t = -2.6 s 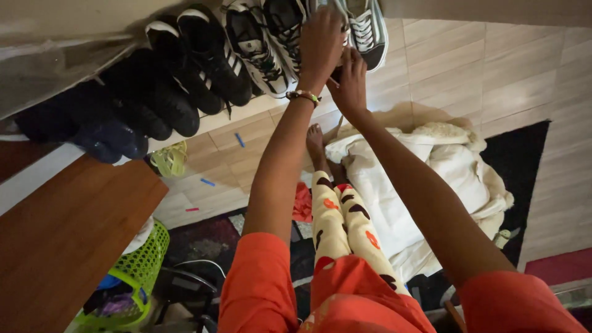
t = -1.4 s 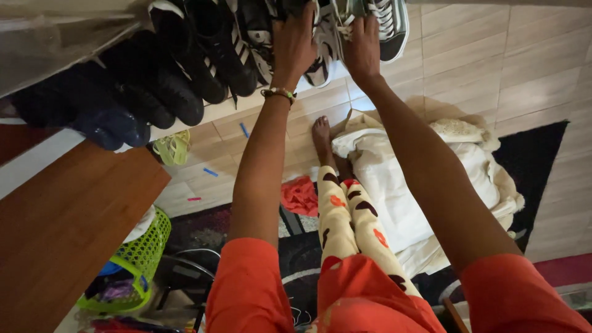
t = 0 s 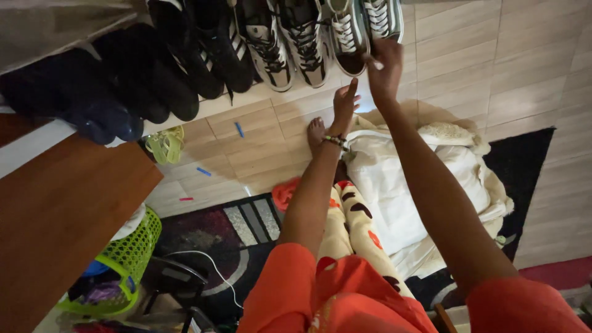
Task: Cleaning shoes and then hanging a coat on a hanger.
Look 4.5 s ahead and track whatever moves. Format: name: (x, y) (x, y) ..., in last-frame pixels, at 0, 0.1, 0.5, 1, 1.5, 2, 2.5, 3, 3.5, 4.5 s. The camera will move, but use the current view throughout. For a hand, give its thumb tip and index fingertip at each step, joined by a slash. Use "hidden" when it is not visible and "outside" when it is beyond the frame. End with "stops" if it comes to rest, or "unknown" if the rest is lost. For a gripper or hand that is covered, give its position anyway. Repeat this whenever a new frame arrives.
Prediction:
chunky black and white sneaker: (304, 41) (304, 41) (304, 41) (304, 41) (304, 41) (304, 41) (304, 41) (308, 33) (299, 35) (299, 52)
left hand: (355, 80)/(360, 91) (354, 71)/(358, 72) (358, 60)/(360, 63) (359, 61)/(359, 64) (356, 59)/(355, 61) (359, 52)/(357, 55) (355, 58)/(347, 66) (303, 70)/(275, 52) (296, 72)/(270, 43) (314, 174)/(300, 151)
right hand: (366, 53)/(373, 37) (382, 45)/(396, 40) (394, 31)/(390, 42) (400, 35)/(406, 41) (397, 29)/(399, 38) (386, 29)/(404, 11) (354, 42)/(380, 3) (310, 63)/(311, 31) (297, 60)/(286, 36) (314, 172)/(308, 163)

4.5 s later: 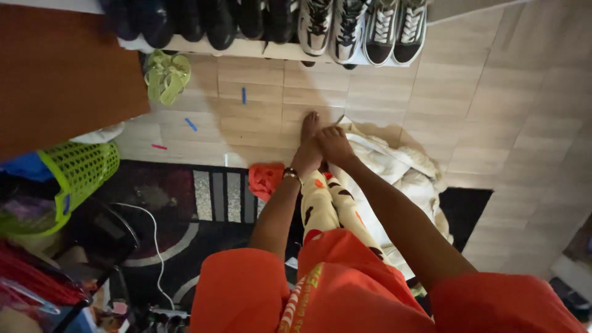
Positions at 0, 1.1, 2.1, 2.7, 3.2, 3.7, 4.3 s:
bunch of mostly red plastic hangers: (32, 279) (32, 279) (32, 279) (32, 279) (32, 279) (32, 279) (26, 264)
light blue plastic hanger: hidden (18, 293) (18, 293) (18, 293) (18, 293) (18, 293) outside
left hand: (322, 141)/(319, 115) (255, 229)/(262, 215) (212, 299)/(210, 288) (168, 320)/(154, 314) outside (62, 297)/(36, 306) (64, 268)/(45, 269)
right hand: (318, 145)/(317, 134) (253, 225)/(244, 215) (202, 298)/(189, 296) (150, 327)/(134, 327) (77, 317)/(66, 306) (77, 279)/(68, 249) (35, 286)/(54, 255)

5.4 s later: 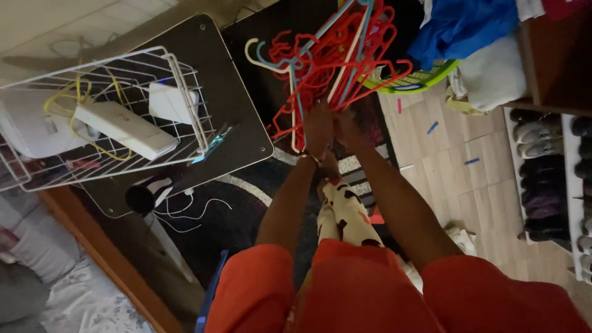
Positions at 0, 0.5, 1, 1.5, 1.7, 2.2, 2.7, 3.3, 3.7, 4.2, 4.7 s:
bunch of mostly red plastic hangers: (335, 69) (347, 74) (352, 125) (339, 223) (342, 255) (345, 329) (354, 327) (374, 332) outside outside outside
light blue plastic hanger: (328, 51) (341, 57) (350, 104) (344, 199) (348, 228) (353, 297) (358, 289) (376, 290) (394, 290) (390, 290) (394, 294)
left hand: (329, 115)/(325, 105) (335, 124)/(333, 116) (330, 169)/(331, 153) (316, 249)/(317, 243) (319, 273)/(321, 266) (321, 325)/(322, 317) (328, 323)/(328, 313) (343, 327)/(343, 314) (363, 327)/(361, 318) (366, 319)/(364, 314) (373, 325)/(377, 316)
right hand: (332, 109)/(324, 108) (341, 118)/(335, 120) (338, 155)/(328, 150) (319, 232)/(310, 226) (322, 254)/(312, 248) (321, 317)/(311, 310) (326, 307)/(317, 301) (333, 310)/(330, 304) (357, 301)/(352, 300) (365, 304)/(362, 308) (375, 289)/(371, 290)

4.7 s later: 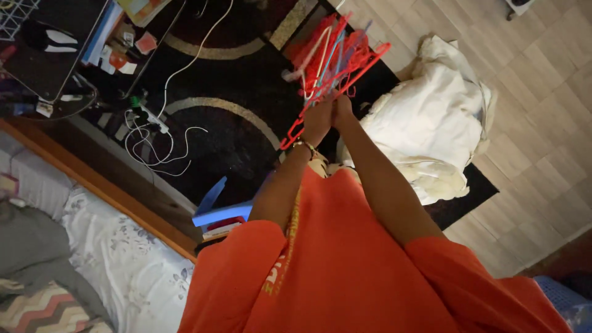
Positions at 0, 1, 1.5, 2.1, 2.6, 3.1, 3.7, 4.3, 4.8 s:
bunch of mostly red plastic hangers: (335, 69) (325, 55) stops
light blue plastic hanger: (338, 65) (354, 55) (368, 92) (327, 70) stops
red plastic hanger: hidden (310, 58) (306, 78) (315, 70) (344, 111) (357, 106) (348, 102) (313, 107) (301, 82)
left hand: (329, 106)/(329, 95) (306, 101)/(306, 91) (306, 98)/(304, 92) (310, 96)/(308, 87) (339, 132)/(341, 124) (320, 122)/(316, 118) (319, 117)/(326, 121) (302, 112)/(308, 127) (303, 101)/(308, 111)
right hand: (332, 89)/(326, 91) (352, 82)/(350, 79) (365, 99)/(362, 98) (346, 99)/(339, 98) (368, 92)/(352, 95) (378, 92)/(362, 106) (391, 100)/(366, 102) (356, 121)/(344, 125) (355, 106)/(349, 114)

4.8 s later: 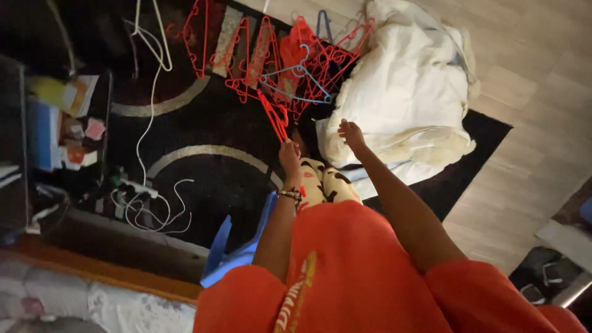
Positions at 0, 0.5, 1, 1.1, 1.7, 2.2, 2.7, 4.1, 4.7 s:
red plastic hanger: (277, 120) (277, 101) (279, 108) (278, 109) (274, 109) (272, 118) (266, 124) (310, 103) (283, 99)
red plastic hanger: hidden hidden (349, 69) (349, 72) (331, 63) (316, 78) (323, 104) (335, 132) (387, 176)
left hand: (286, 139)/(295, 147) (287, 102)/(292, 109) (293, 107)/(295, 113) (293, 108)/(292, 112) (282, 118)/(283, 119) (274, 117)/(279, 123) (252, 131)/(262, 143) (312, 142)/(314, 132) (293, 110)/(282, 102)
right hand: (343, 119)/(339, 127) (335, 102)/(337, 107) (334, 82)/(338, 80) (337, 82)/(339, 81) (343, 57)/(341, 63) (339, 72)/(335, 86) (340, 95)/(334, 104) (343, 119)/(334, 121) (391, 157)/(395, 161)

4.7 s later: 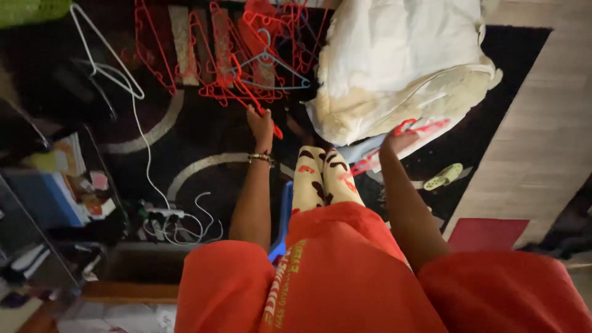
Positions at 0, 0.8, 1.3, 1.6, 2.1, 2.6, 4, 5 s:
red plastic hanger: (254, 97) (277, 28) hidden hidden hidden hidden hidden hidden
red plastic hanger: (398, 146) (376, 134) (382, 169) (349, 201) (382, 258) (524, 288) outside outside
cream coat with fur trim: (405, 67) (417, 57) (419, 74) (415, 81) (351, 109) (385, 155) (570, 302) outside
left hand: (268, 108)/(254, 102) (293, 117)/(286, 112) (346, 99)/(344, 95) (373, 142)/(359, 109) (323, 153)/(322, 149) (413, 190)/(404, 165) outside outside
right hand: (398, 122)/(403, 126) (390, 115)/(397, 119) (392, 139)/(395, 140) (340, 173)/(346, 167) (343, 225)/(350, 217) (512, 264)/(482, 245) outside outside

